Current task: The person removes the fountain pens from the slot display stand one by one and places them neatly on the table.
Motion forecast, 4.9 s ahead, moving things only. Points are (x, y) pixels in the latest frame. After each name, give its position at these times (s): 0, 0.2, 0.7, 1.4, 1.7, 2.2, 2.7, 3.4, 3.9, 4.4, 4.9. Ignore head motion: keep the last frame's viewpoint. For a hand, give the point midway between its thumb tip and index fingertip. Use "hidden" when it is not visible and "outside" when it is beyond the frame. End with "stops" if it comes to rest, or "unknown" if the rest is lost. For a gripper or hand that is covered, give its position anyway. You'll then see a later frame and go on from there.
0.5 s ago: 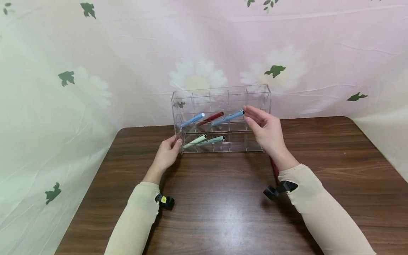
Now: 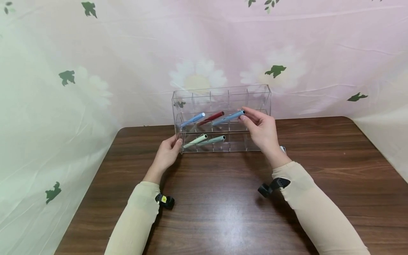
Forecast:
steel-blue fountain pen: (228, 118) (229, 118) (233, 116) (245, 111) (253, 112) (262, 122) (270, 133) (276, 142) (285, 147) (292, 151) (298, 156)
right hand: (245, 112) (245, 112) (251, 108) (265, 101) (274, 99) (283, 104) (287, 112) (292, 119) (296, 124) (298, 127) (303, 132)

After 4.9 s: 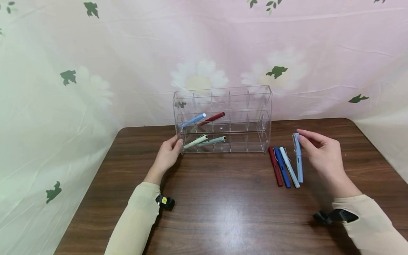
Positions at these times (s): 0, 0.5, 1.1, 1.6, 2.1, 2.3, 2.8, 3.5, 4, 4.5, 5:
steel-blue fountain pen: (299, 157) (299, 162) (297, 164) stops
right hand: (304, 133) (306, 139) (301, 143) (298, 146) (297, 148) (297, 148) (301, 145) (295, 142) (288, 141) (278, 141) (265, 142)

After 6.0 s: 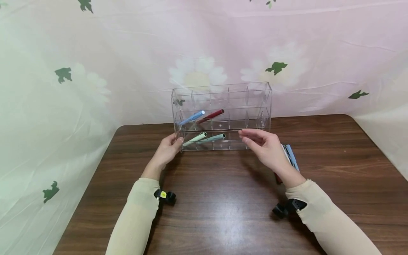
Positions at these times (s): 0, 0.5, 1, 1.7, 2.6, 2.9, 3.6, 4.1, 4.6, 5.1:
gray-green fountain pen: (211, 139) (211, 139) (211, 139) (211, 139) (214, 138) (216, 138) (220, 137) (224, 136) (233, 135) (246, 143)
right hand: (245, 136) (236, 135) (231, 134) (224, 136) (227, 136) (228, 136) (234, 134) (239, 133) (250, 131) (260, 131)

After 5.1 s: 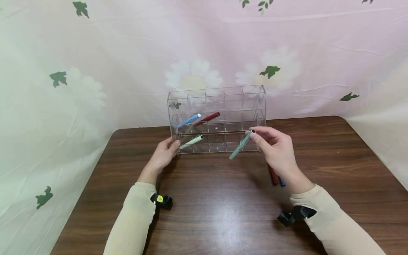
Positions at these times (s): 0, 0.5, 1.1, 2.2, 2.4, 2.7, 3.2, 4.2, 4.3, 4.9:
gray-green fountain pen: (242, 145) (251, 147) (261, 146) (282, 149) (285, 150) (293, 152) (301, 158) (298, 165) stops
right hand: (255, 132) (265, 130) (276, 127) (296, 128) (299, 129) (306, 129) (310, 134) (300, 144) (298, 145) (296, 147)

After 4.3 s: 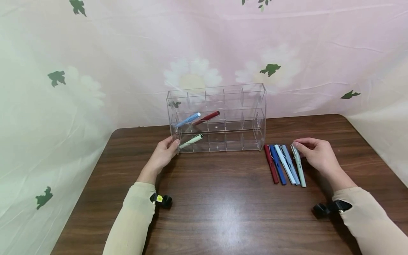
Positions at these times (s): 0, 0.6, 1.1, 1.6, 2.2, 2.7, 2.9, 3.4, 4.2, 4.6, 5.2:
right hand: (299, 144) (296, 145) (297, 148) (297, 147) (302, 140) (298, 138) (295, 136) (285, 131) (266, 125) (256, 123) (245, 118)

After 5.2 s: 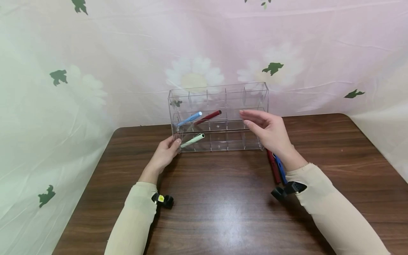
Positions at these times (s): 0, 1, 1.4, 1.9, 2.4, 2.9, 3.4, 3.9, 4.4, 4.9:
dark red fountain pen: (208, 117) (208, 117) (208, 117) (208, 117) (208, 116) (209, 116) (208, 116) (210, 115) (211, 115) (219, 110)
right hand: (247, 117) (230, 112) (224, 110) (221, 112) (222, 110) (222, 110) (222, 110) (223, 109) (224, 108) (235, 101)

